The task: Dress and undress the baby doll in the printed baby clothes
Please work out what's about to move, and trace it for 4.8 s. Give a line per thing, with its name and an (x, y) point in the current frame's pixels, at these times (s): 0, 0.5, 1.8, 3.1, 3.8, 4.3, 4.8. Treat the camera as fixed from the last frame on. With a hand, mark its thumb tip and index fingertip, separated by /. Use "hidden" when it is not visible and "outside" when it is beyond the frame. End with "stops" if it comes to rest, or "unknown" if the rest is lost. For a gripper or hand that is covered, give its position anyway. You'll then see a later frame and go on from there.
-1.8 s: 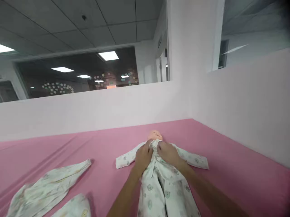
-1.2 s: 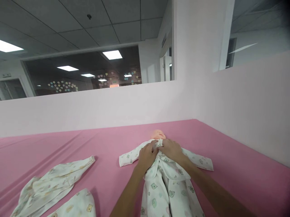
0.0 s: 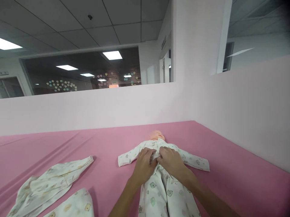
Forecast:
green-print baby shirt: (160, 154) (160, 156) (167, 154) (142, 158) (141, 164) (142, 164) (140, 164)
left hand: (155, 159)/(158, 153) (158, 161)/(159, 157) (122, 152)/(122, 150) (130, 162)/(131, 162) (130, 160)/(129, 161) (129, 159)/(128, 161) (127, 160)/(127, 163)

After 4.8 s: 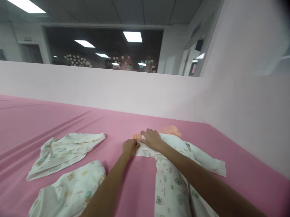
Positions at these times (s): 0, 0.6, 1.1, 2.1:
green-print baby shirt: (149, 151) (198, 154) (197, 154) (210, 160)
left hand: (137, 144)/(136, 147) (129, 139)/(127, 139) (169, 131)/(167, 133) (194, 148)/(194, 146)
right hand: (140, 140)/(142, 135) (205, 143)/(205, 149) (222, 159)/(227, 169) (232, 157)/(233, 156)

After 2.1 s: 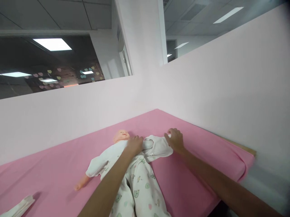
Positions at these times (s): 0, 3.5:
baby doll: (126, 156) (117, 159)
green-print baby shirt: (156, 147) (160, 153)
left hand: (140, 147)/(142, 143) (113, 163)/(109, 173)
right hand: (166, 136)/(167, 135) (160, 143)/(161, 144)

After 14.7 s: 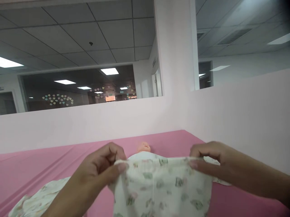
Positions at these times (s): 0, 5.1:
green-print baby pants: (161, 187) outside
yellow-print baby shirt: (39, 199) (62, 166)
left hand: (128, 164)/(123, 169) (45, 159)/(46, 156)

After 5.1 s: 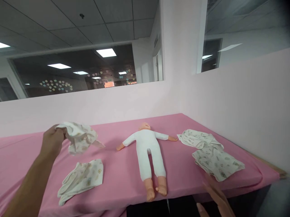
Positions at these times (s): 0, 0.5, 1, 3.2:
yellow-print baby shirt: (80, 136) (131, 150) (125, 155) (125, 156)
left hand: (67, 130)/(67, 128) (120, 121)/(124, 120) (119, 121)/(118, 126) (103, 121)/(101, 120)

